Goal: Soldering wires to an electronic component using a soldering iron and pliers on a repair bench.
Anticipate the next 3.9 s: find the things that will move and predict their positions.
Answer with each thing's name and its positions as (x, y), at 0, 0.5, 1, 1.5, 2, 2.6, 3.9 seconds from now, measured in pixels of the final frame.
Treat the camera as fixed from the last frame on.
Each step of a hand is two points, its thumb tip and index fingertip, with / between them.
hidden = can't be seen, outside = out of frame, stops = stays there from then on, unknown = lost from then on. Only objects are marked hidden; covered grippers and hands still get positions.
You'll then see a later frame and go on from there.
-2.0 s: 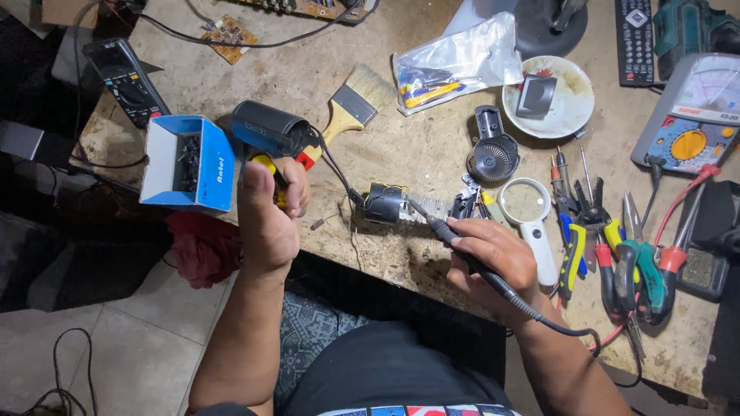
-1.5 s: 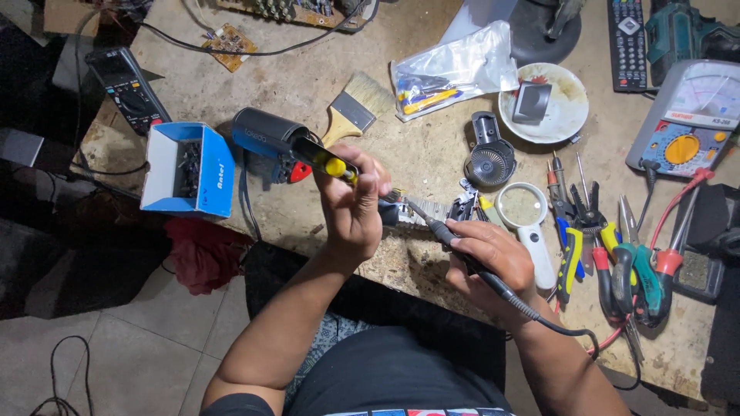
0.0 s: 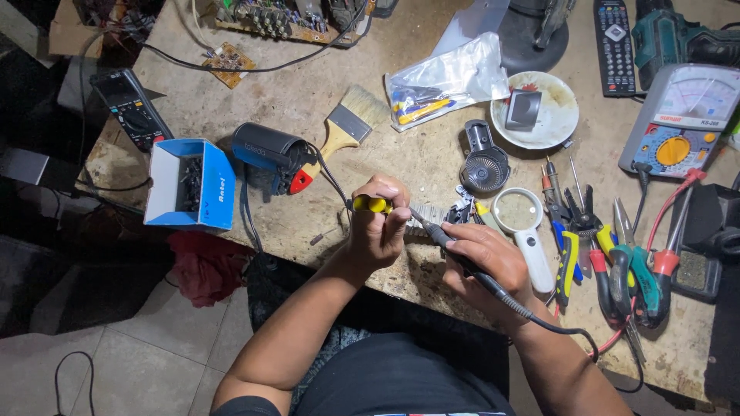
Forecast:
soldering iron: (460, 254) (482, 262) (485, 277) (437, 300) (479, 244) (477, 214) (537, 244)
black and yellow desoldering pump: (377, 205) (301, 209) (260, 196) (324, 198) (345, 175) (358, 149) (350, 217)
hair dryer motor and heater assembly: (414, 218) (414, 218) (414, 218) (414, 218) (414, 218) (414, 218) (400, 234)
left hand: (406, 211)/(397, 194) (332, 222)/(328, 197) (259, 191)/(288, 213) (349, 199)/(327, 173) (362, 173)/(346, 150) (371, 149)/(353, 117) (375, 247)/(374, 202)
right hand: (443, 257)/(445, 248) (466, 265)/(475, 257) (469, 277)/(481, 268) (426, 296)/(429, 292) (464, 243)/(471, 236) (465, 212)/(472, 202) (536, 248)/(548, 237)

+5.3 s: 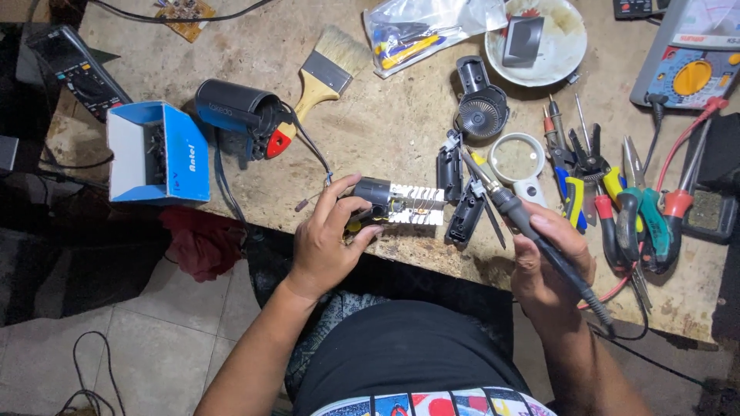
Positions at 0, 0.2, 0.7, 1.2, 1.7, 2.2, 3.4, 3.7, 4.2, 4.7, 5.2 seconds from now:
soldering iron: (526, 225) (531, 216) (499, 216) (465, 248) (463, 235) (474, 230) (474, 220) (468, 213) (474, 184) (466, 156) (515, 176)
black and yellow desoldering pump: (350, 228) (349, 222) (353, 223) (355, 224) (354, 227) (354, 231) (352, 217) (356, 212) (341, 232) (357, 232) (344, 236)
hair dryer motor and heater assembly: (397, 202) (399, 201) (397, 190) (398, 192) (399, 189) (401, 190) (403, 189) stops
black plastic handle half: (465, 217) (465, 217) (462, 210) (421, 244) (422, 239) (427, 232) (431, 229) stops
left hand: (381, 228)/(369, 208) (376, 226)/(366, 193) (384, 221)/(365, 192) (389, 221)/(370, 191) (386, 215)/(373, 194) (387, 218)/(376, 202) (379, 223)/(373, 188) (374, 214)/(374, 185) (377, 223)/(351, 212) (385, 219)/(371, 206) (379, 224)/(356, 205)
right hand: (522, 237)/(536, 222) (503, 232)/(505, 222) (459, 243)/(470, 233) (445, 272)/(440, 264) (428, 262)/(442, 246) (432, 254)/(451, 240) (431, 248)/(449, 234) (426, 241)/(444, 224) (429, 222)/(448, 203) (429, 197)/(442, 173) (490, 207)/(510, 171)

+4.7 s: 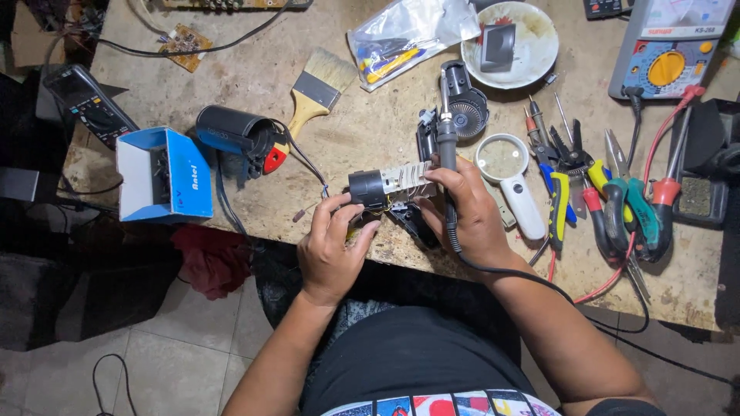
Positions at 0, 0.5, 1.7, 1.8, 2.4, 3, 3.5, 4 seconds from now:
soldering iron: (447, 156) (491, 171) (550, 251) (559, 257) (527, 258) (507, 233) (502, 230) (491, 232)
black and yellow desoldering pump: (349, 236) (336, 240) (356, 108) (361, 121) (367, 131) stops
left hand: (376, 222)/(361, 210) (370, 227)/(346, 210) (373, 117)/(369, 89) (370, 122)/(358, 84) (272, 281)/(292, 266) (290, 251)/(298, 241) (145, 372)/(161, 332) (371, 250)/(377, 247)
right hand: (416, 198)/(425, 173) (471, 203)/(487, 166) (541, 273)/(550, 250) (553, 281)/(564, 252) (537, 265)/(518, 244) (512, 233)/(502, 222) (505, 235)/(498, 222) (491, 231)/(485, 220)

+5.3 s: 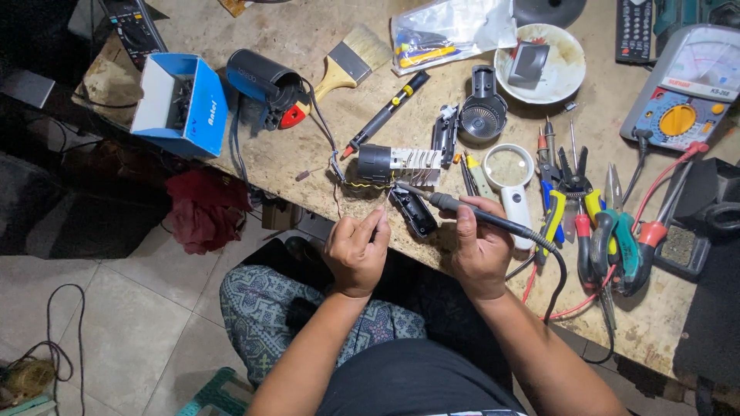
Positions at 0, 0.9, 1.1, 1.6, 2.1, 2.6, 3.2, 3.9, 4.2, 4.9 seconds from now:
soldering iron: (465, 209) (462, 210) (462, 210) (468, 213) (491, 221) (494, 216) (516, 211) (517, 215) (501, 221) (494, 220)
black and yellow desoldering pump: (386, 112) (386, 112) (386, 112) (386, 112) (386, 112) (386, 112) (386, 112) (385, 112) (391, 104) (259, 173)
left hand: (379, 216)/(382, 211) (382, 211)/(385, 205) (383, 210)/(386, 204) (384, 223)/(383, 217) (281, 189)/(275, 180) (300, 180)/(294, 168) (300, 169)/(293, 158) (391, 109)/(387, 99) (398, 114)/(397, 98) (253, 173)/(270, 155)
right hand: (463, 206)/(461, 197) (467, 208)/(465, 198) (469, 208)/(467, 198) (471, 209)/(468, 200) (500, 222)/(493, 211) (502, 226)/(500, 210) (522, 227)/(525, 206) (525, 228)/(524, 206) (512, 223)/(503, 209) (504, 221)/(496, 208)

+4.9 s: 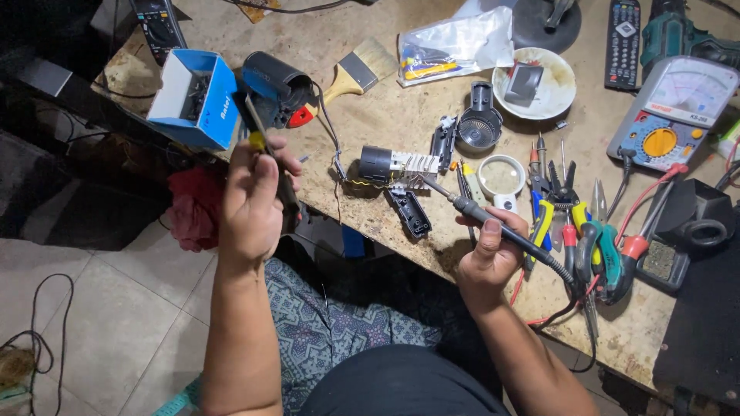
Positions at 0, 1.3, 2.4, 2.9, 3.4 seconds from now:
soldering iron: (486, 220) (476, 219) (456, 213) stops
black and yellow desoldering pump: (268, 159) (251, 211) (356, 225) stops
left hand: (264, 157)/(281, 143) (204, 197)/(224, 195) (369, 231)/(355, 215) (369, 233)/(354, 217) (370, 222)/(359, 213)
right hand: (495, 220)/(488, 209) (483, 220)/(477, 209) (453, 209)/(452, 201) stops

